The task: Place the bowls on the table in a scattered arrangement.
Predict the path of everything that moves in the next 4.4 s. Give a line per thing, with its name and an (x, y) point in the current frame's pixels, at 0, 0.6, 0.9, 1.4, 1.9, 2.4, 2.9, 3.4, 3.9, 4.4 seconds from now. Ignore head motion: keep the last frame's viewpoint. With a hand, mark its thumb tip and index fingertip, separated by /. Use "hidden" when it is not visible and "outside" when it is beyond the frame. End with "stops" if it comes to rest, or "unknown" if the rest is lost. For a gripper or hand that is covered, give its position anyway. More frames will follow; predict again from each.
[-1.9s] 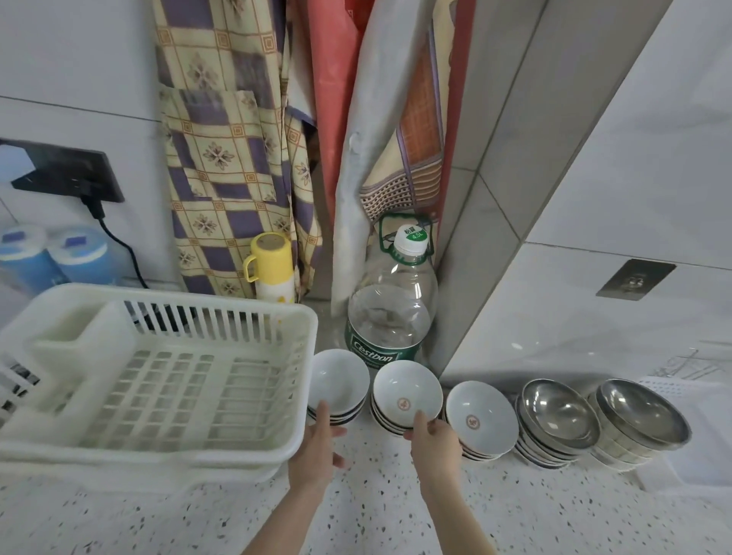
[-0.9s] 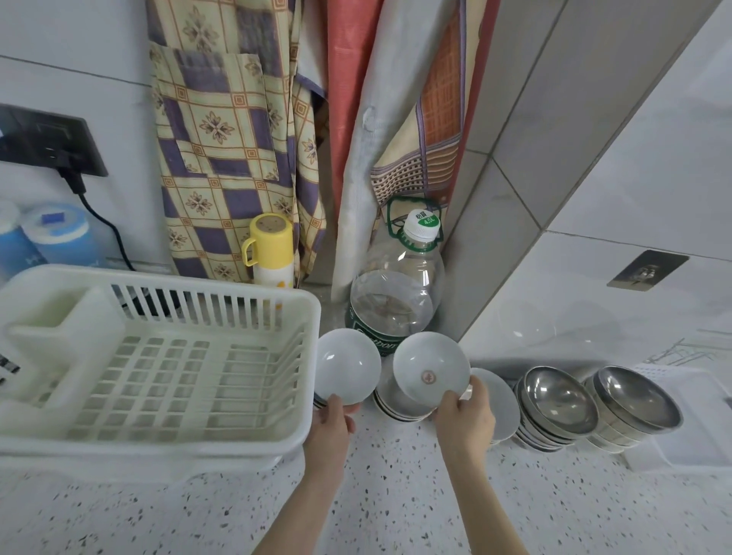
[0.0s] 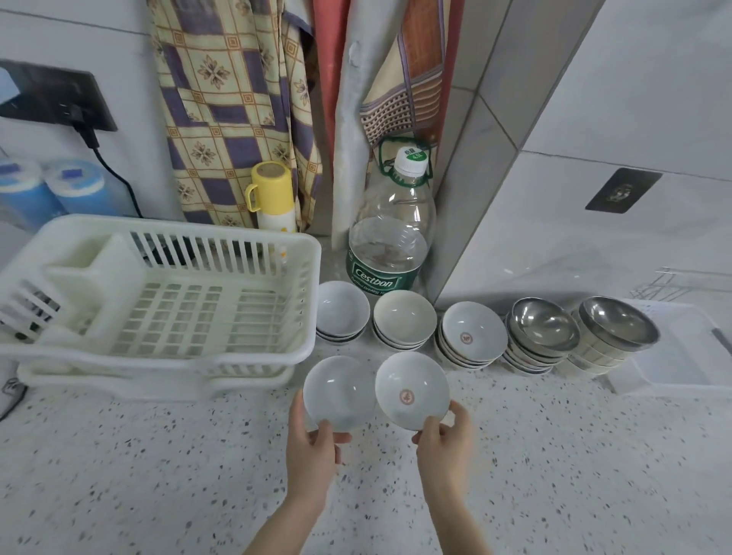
plain white bowl: (340, 394) (331, 384) (330, 380) (331, 377) stops
white bowl with red emblem: (412, 390) (406, 388) (404, 387) (403, 385) stops
left hand: (324, 423)/(310, 381) (317, 412)/(307, 373) (319, 401)/(308, 368) (322, 399)/(305, 367) (324, 400)/(307, 369) (327, 403)/(310, 371) (331, 350)/(327, 345) (336, 325)/(335, 322) (331, 330)/(333, 318) (340, 327)/(336, 313)
right hand: (435, 419)/(443, 400) (428, 418)/(436, 398) (426, 417)/(432, 396) (425, 414)/(431, 394) (424, 406)/(433, 391) (423, 403)/(434, 391) (432, 348)/(425, 357) (416, 333)/(407, 346) (418, 340)/(415, 337) (420, 346)/(423, 327)

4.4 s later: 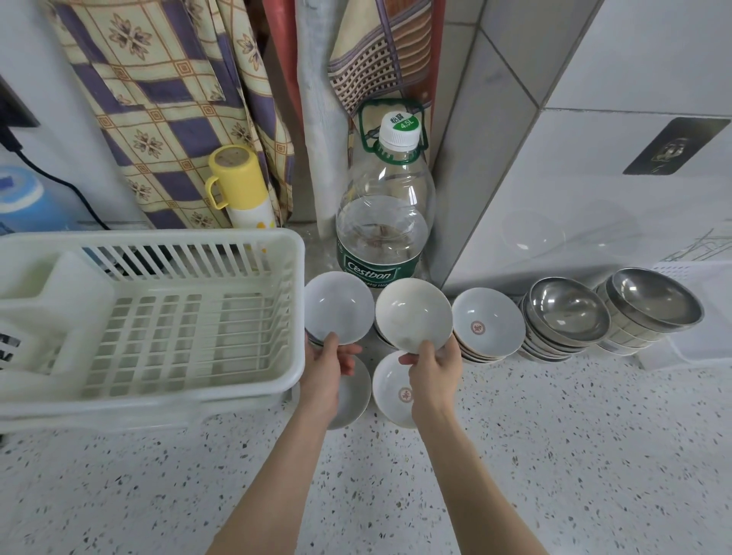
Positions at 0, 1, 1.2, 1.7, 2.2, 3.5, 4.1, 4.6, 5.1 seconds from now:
bluish-white bowl: (339, 308) (366, 438) (334, 485) (236, 501) (141, 484) (158, 457) (158, 457) (153, 459) (153, 459)
cream bowl: (414, 316) (476, 412) (462, 446) (374, 491) (261, 469) (249, 456) stops
left hand: (334, 334)/(328, 320) (359, 470)/(331, 430) (331, 526)/(298, 486) (235, 546)/(201, 504) (138, 518)/(103, 483) (145, 489)/(132, 452) (142, 490)/(134, 450) (127, 492)/(105, 464) (257, 468)/(268, 476)
right hand: (426, 348)/(429, 324) (492, 453)/(491, 420) (483, 489)/(481, 450) (404, 519)/(408, 468) (285, 498)/(297, 452) (274, 470)/(283, 437) (272, 470)/(277, 456) (278, 476)/(290, 459) (393, 439)/(382, 443)

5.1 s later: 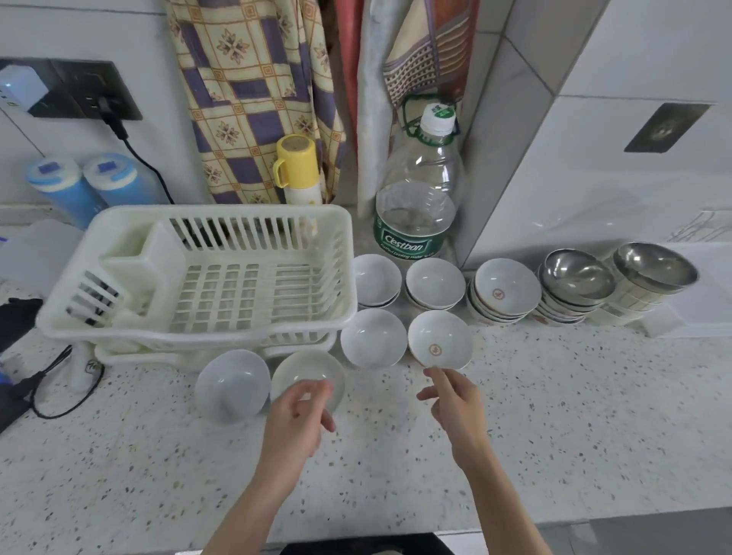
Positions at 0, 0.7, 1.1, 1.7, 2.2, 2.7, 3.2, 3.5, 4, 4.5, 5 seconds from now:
plain white bowl: (375, 279) (375, 279) (375, 276) (380, 272) (388, 261) (423, 319) (394, 415) (384, 412) stops
plain white bowl: (435, 281) (435, 281) (436, 281) (435, 281) (452, 271) (505, 313) (491, 410) (482, 406) (472, 409) (458, 411) (453, 411)
left hand: (327, 380)/(335, 387) (379, 290)/(354, 294) (364, 302)/(353, 288) (369, 295)/(356, 273) (382, 287)/(360, 264) (412, 346)/(395, 313) (378, 443)/(364, 408) (372, 441)/(358, 408) stops
right hand: (432, 369)/(422, 373) (460, 302)/(454, 315) (449, 292)/(450, 308) (453, 300)/(448, 297) (472, 295)/(468, 273) (524, 345)/(513, 320) (515, 436)/(501, 413) (506, 434)/(494, 409) (497, 433)/(486, 407) (486, 434)/(478, 408) (481, 406)/(478, 392)

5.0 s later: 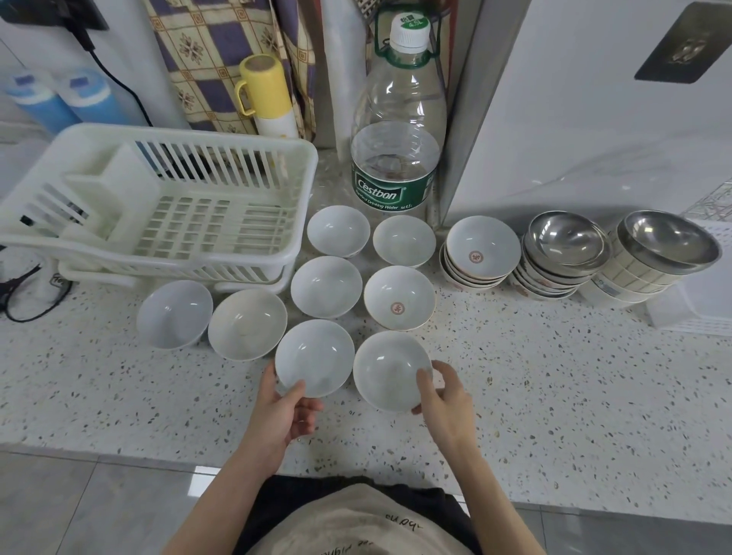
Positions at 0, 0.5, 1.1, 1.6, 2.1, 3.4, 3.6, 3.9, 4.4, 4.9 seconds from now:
white bowl with red emblem: (483, 247) (483, 247) (483, 247) (483, 247) (483, 247) (483, 247) (483, 247) (480, 247) (483, 245) (440, 249)
left hand: (304, 382)/(293, 355) (303, 384)/(291, 354) (302, 383)/(290, 355) (302, 381)/(292, 352) (306, 375)/(292, 350) (466, 264)/(434, 238) (469, 257)/(440, 233) (455, 267)/(446, 235) (456, 262)/(448, 231) (421, 276)/(417, 251)
right hand: (421, 369)/(427, 357) (430, 317)/(426, 335) (428, 378)/(420, 373) (423, 388)/(412, 379) (426, 381)/(420, 381) (542, 329)/(530, 317) (542, 324)/(530, 312) (537, 328)/(523, 317) (527, 303)/(515, 293) (502, 266)/(493, 282)

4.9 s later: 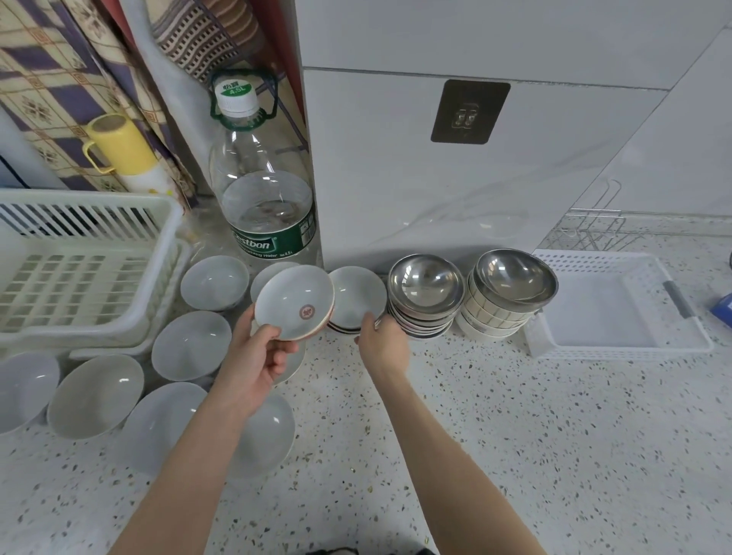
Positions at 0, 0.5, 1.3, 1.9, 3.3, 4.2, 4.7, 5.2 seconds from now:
white bowl with red emblem: (294, 302) (276, 323) (247, 347) (245, 378) (265, 406) (340, 460) stops
plain white bowl: (356, 296) (352, 298) (364, 333) (347, 377) stops
left hand: (279, 331)/(279, 303) (263, 352)/(258, 325) (235, 380)/(231, 347) (234, 409)/(223, 378) (246, 435)/(237, 394) (328, 475)/(306, 415) (340, 515)/(327, 433) (334, 487)/(297, 411)
right hand: (370, 311)/(369, 326) (364, 324)/(367, 317) (388, 370)/(386, 331) (375, 403)/(368, 369) (373, 383)/(377, 370) (379, 467)/(370, 445) (375, 465)/(368, 441) (368, 450)/(368, 444)

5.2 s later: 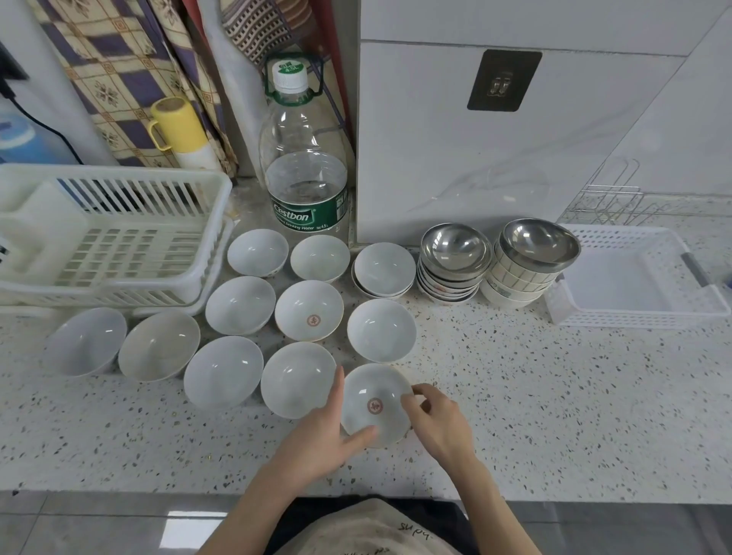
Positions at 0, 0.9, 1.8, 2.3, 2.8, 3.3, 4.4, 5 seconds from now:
white bowl with orange print: (384, 268) (384, 268) (376, 250) (342, 290) (337, 356) (371, 345) (462, 393) (469, 413)
stainless steel bowl: (456, 251) (457, 247) (470, 236) (490, 328) (468, 369) (457, 343) (459, 336) (459, 336)
left hand: (377, 423)/(339, 360) (361, 277)/(352, 258) (345, 266)/(353, 237) (324, 325)/(331, 302) (321, 388)/(330, 371) (354, 376)/(361, 361) (421, 399)/(428, 356) (477, 447)/(437, 368)
right hand: (405, 396)/(403, 393) (473, 257)/(501, 254) (493, 264)/(510, 238) (504, 365)/(527, 339) (484, 408)/(508, 377) (481, 371)/(487, 340) (509, 381)/(490, 389) (496, 424)/(486, 405)

